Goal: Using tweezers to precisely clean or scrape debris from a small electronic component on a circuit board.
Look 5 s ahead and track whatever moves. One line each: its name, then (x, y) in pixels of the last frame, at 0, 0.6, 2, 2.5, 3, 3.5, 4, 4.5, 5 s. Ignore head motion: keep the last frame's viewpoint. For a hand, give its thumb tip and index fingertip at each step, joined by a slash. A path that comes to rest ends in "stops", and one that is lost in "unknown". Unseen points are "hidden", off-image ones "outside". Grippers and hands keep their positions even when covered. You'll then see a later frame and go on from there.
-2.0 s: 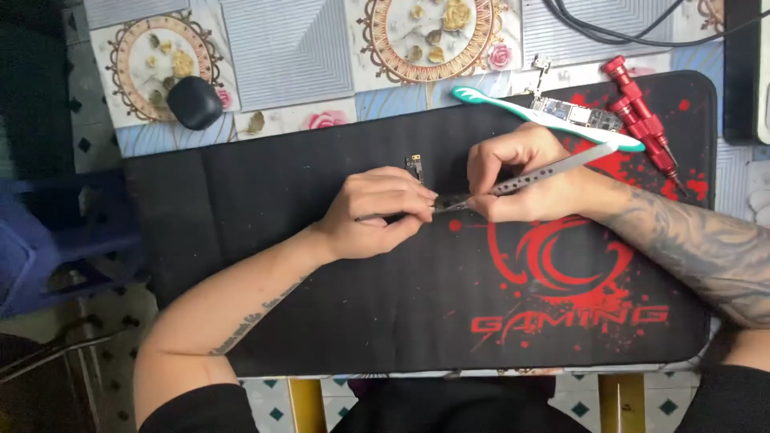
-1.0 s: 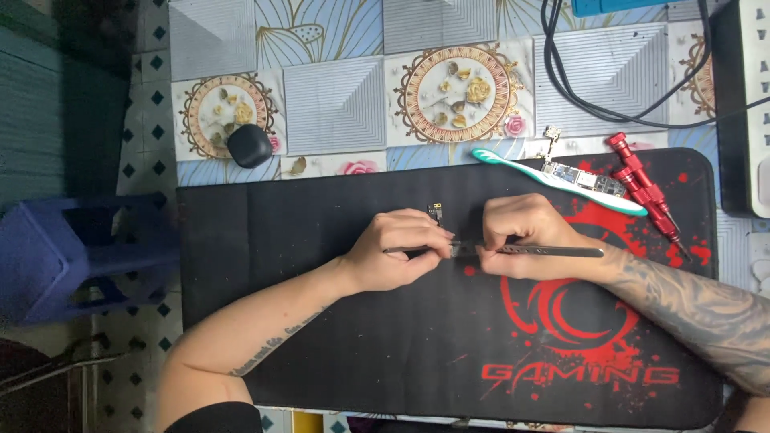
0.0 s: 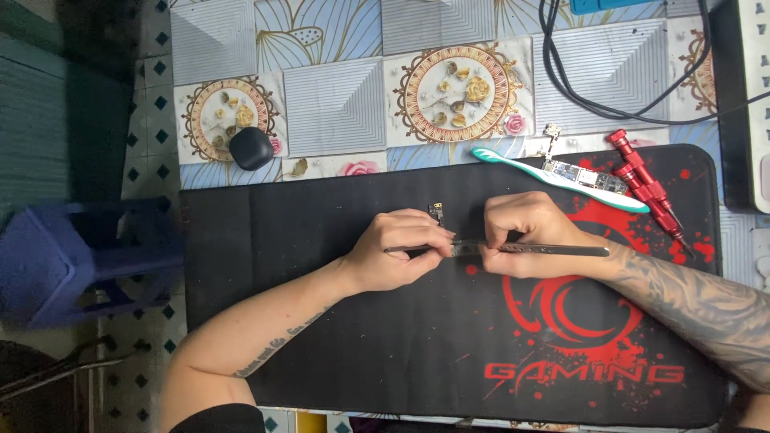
left hand: (444, 248)/(450, 256) (443, 247)/(448, 255) (445, 247)/(449, 257) (447, 248)/(450, 256) outside outside outside (484, 406)/(484, 406) (455, 246)/(453, 248)
right hand: (477, 244)/(502, 256) (480, 245)/(505, 257) (478, 245)/(500, 258) (474, 239)/(491, 248) (474, 230)/(481, 235) (473, 232)/(482, 238) (478, 237)/(486, 240) (474, 235)/(487, 237) (476, 243)/(489, 250)

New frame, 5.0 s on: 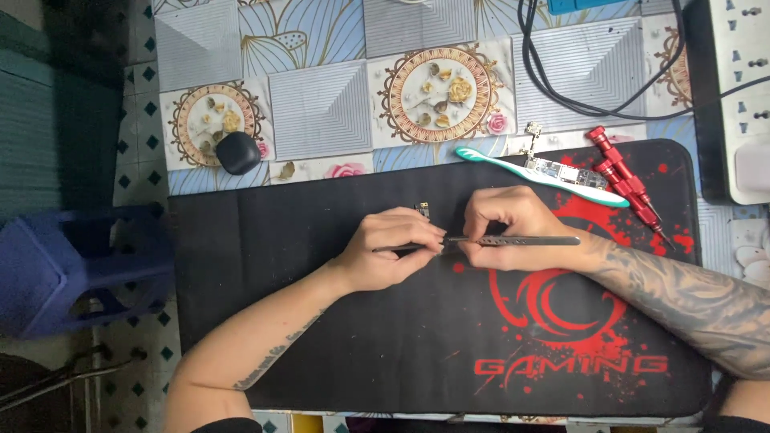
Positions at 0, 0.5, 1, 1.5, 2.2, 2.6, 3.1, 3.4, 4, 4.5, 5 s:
right hand: (461, 243)/(473, 250) (459, 243)/(483, 254) (457, 244)/(474, 248) (463, 246)/(476, 248) (463, 242)/(485, 253) (463, 246)/(487, 254) (469, 243)/(490, 253) (468, 245)/(490, 253) (468, 245)/(488, 252) (471, 243)/(490, 250) (467, 245)/(483, 251)

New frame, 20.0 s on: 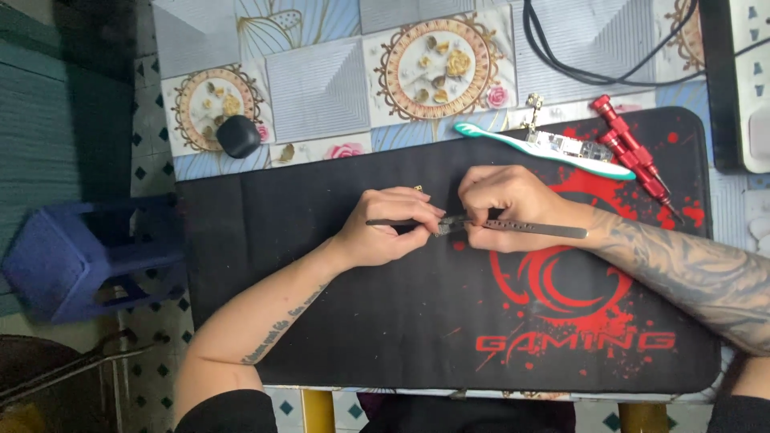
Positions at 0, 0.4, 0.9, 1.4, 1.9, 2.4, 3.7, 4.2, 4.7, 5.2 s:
perforated metal tweezers: (517, 226) (515, 227) (516, 228) (518, 224) (517, 222) (512, 221) (510, 207) (515, 218) stops
right hand: (465, 225)/(490, 233) (459, 226)/(484, 234) (459, 226)/(487, 232) (460, 220)/(484, 231) (459, 222)/(481, 231) (448, 229)/(469, 230) (457, 236)/(470, 232) (465, 224)/(483, 235) stops

